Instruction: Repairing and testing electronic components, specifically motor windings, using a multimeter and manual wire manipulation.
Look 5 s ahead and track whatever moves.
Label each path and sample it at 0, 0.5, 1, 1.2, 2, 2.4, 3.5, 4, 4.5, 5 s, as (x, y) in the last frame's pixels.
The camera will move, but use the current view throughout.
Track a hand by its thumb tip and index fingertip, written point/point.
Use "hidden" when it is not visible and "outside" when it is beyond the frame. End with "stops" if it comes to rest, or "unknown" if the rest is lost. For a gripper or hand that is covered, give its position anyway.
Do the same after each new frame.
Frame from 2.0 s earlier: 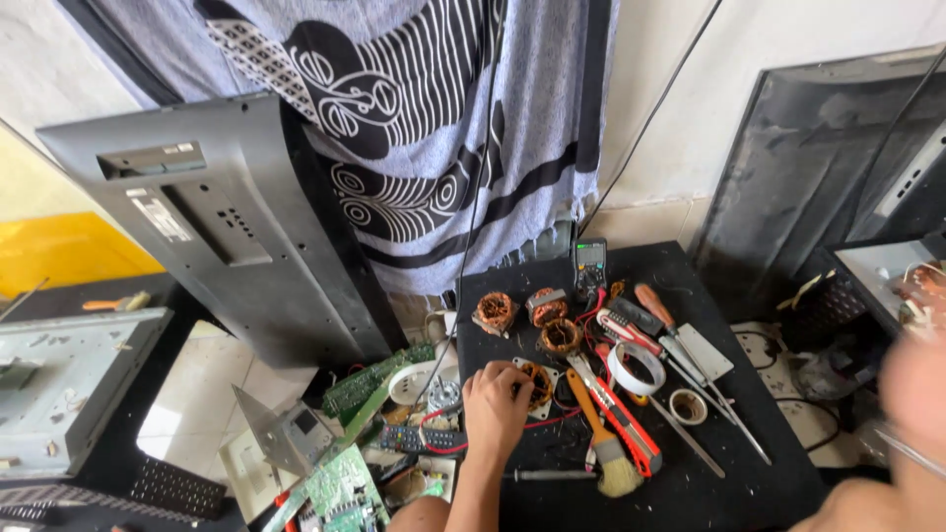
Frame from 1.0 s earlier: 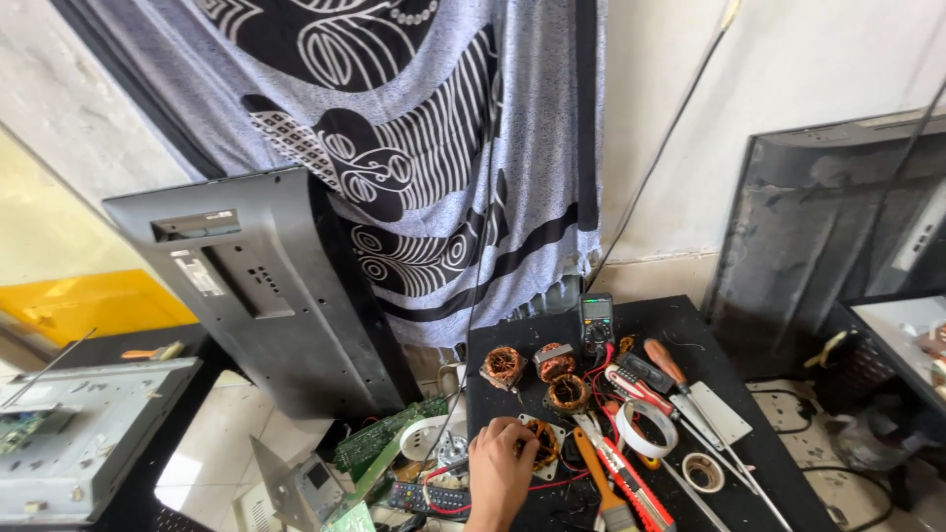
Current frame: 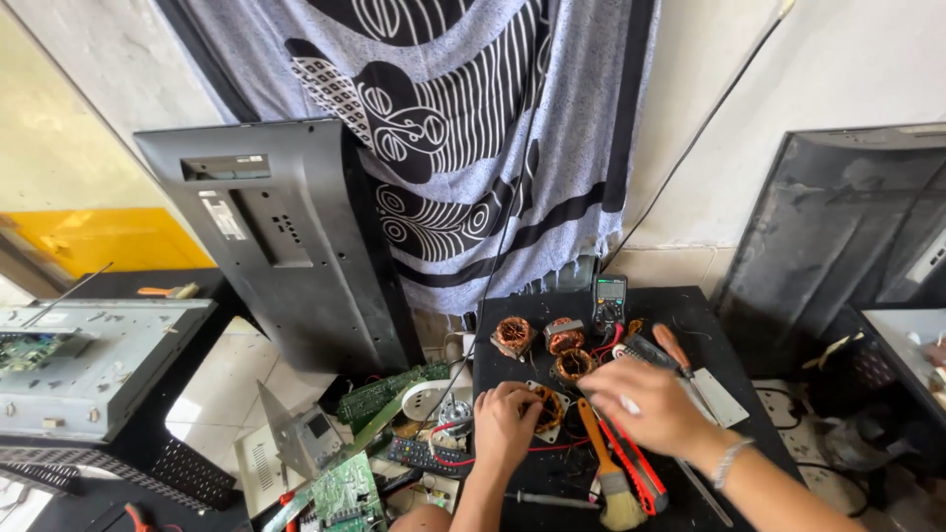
left hand: (537, 408)/(535, 404) (535, 403)/(530, 403) (531, 407)/(528, 389) (525, 412)/(530, 402) (525, 401)/(525, 393) (516, 402)/(523, 399) (531, 408)/(530, 407) (533, 405)/(533, 398) (543, 426)/(536, 433) (539, 422)/(535, 439)
right hand: (599, 395)/(586, 386) (560, 413)/(544, 397) (560, 425)/(546, 410) (560, 421)/(548, 410) (564, 422)/(547, 411) (565, 423)/(547, 412) (547, 421)/(549, 414) (549, 422)/(548, 421) (558, 429)/(545, 428) (559, 430)/(543, 425)

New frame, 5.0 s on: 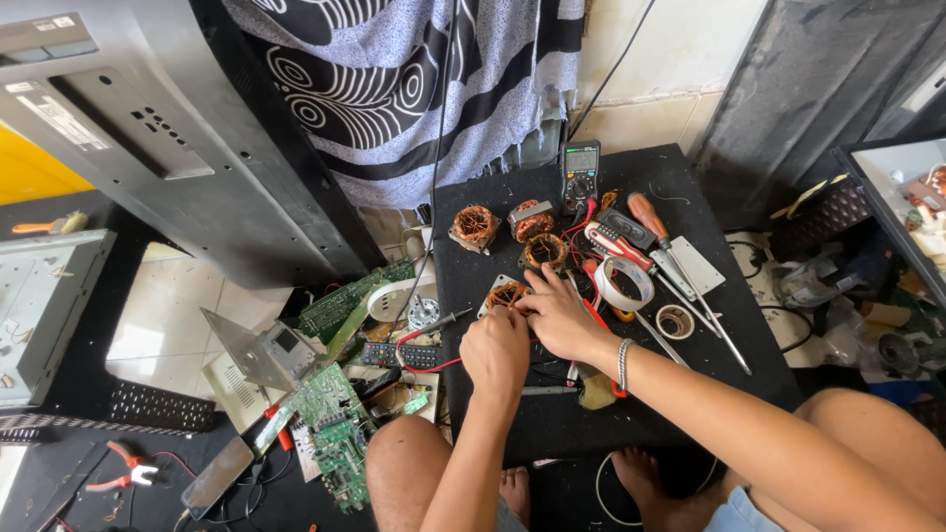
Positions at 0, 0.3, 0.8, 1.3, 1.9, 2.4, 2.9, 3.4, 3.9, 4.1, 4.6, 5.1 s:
left hand: (513, 314)/(510, 332) (504, 316)/(505, 327) (501, 322)/(500, 328) (505, 315)/(508, 319) (505, 307)/(508, 306) (504, 309)/(508, 309) stops
right hand: (534, 318)/(517, 314) (521, 301)/(513, 295) (507, 289)/(493, 299) (507, 293)/(521, 293) (518, 299)/(516, 304) (522, 308)/(513, 312) (517, 305)/(516, 305) (511, 302)/(521, 305) (512, 303)/(520, 305) (510, 299)/(518, 302) (510, 301)/(522, 307) (511, 297)/(519, 298)

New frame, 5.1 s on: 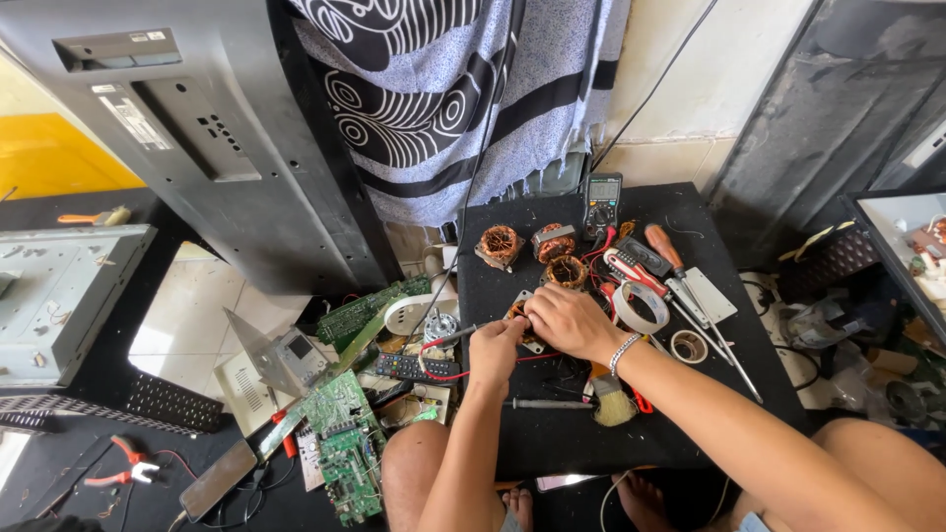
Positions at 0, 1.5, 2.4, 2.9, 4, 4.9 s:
left hand: (522, 319)/(525, 330) (533, 325)/(526, 310) (532, 323)/(530, 312) (532, 325)/(530, 313) (527, 311)/(524, 311) (528, 326)/(532, 328)
right hand: (530, 312)/(538, 314) (535, 301)/(537, 305) (551, 307)/(553, 314) (536, 299)/(538, 303) (631, 273)/(625, 271) (629, 313)/(619, 308)

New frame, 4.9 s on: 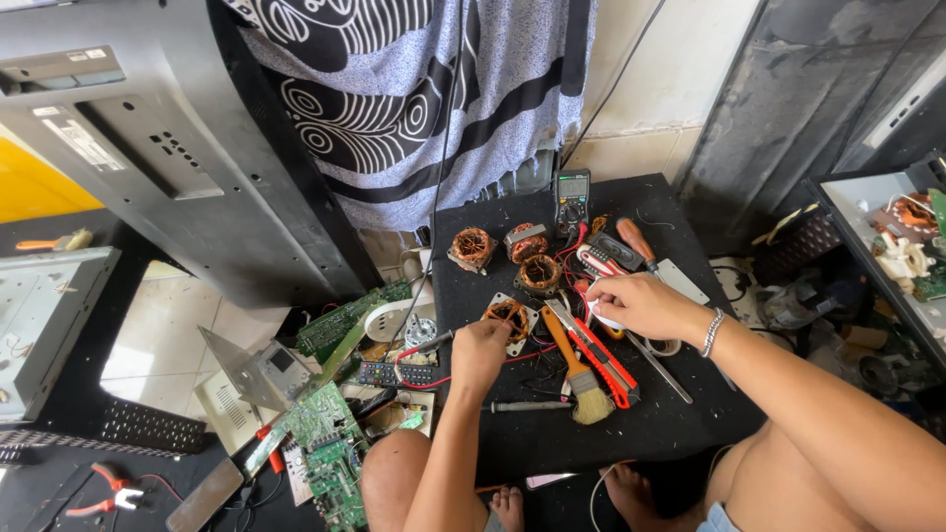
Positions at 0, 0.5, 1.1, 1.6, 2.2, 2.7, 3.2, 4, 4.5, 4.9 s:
left hand: (504, 329)/(508, 330) (504, 332)/(498, 331) (500, 326)/(503, 329) (503, 326)/(503, 329) (496, 312)/(495, 311) (533, 359)/(492, 300) (532, 358)/(501, 302) (524, 322)/(522, 320) stops
right hand: (601, 310)/(592, 306) (602, 313)/(592, 308) (601, 315)/(593, 309) (601, 315)/(593, 310) (600, 314)/(590, 309) (547, 316)/(521, 315) (538, 325)/(534, 328) (539, 311)/(538, 317) stops

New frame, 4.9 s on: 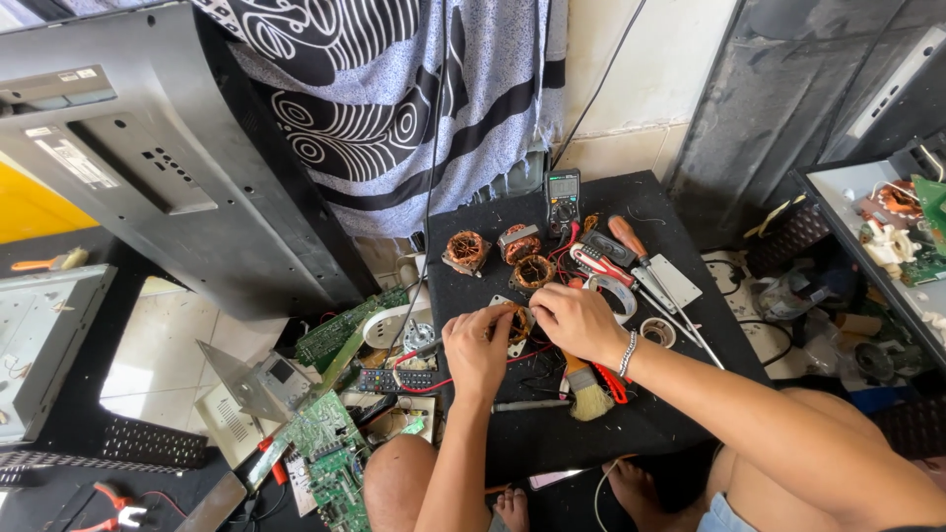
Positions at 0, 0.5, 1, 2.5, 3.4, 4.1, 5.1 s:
left hand: (512, 317)/(511, 314) (518, 322)/(516, 317) (491, 334)/(487, 328) (504, 338)/(498, 334) (498, 334)/(501, 335) (496, 331)/(499, 332) (489, 323)/(486, 334)
right hand: (537, 308)/(533, 310) (528, 319)/(523, 315) (528, 315)/(521, 316) (515, 322)/(518, 320) (512, 320)/(519, 322) (511, 325)/(519, 327) (511, 319)/(513, 318)

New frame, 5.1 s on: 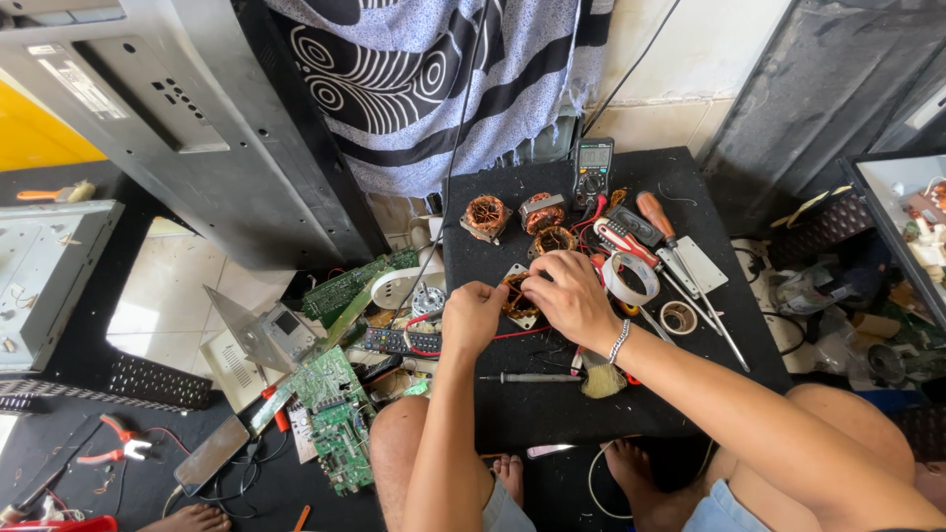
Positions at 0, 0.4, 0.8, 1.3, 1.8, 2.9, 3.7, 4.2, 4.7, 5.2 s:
left hand: (503, 290)/(498, 301) (502, 286)/(500, 297) (505, 307)/(507, 301) (513, 298)/(511, 293) (516, 290)/(514, 291) (519, 295)/(517, 291) (523, 296)/(521, 292) (520, 295)/(518, 293) (517, 298)/(519, 284) (525, 291)/(522, 288)

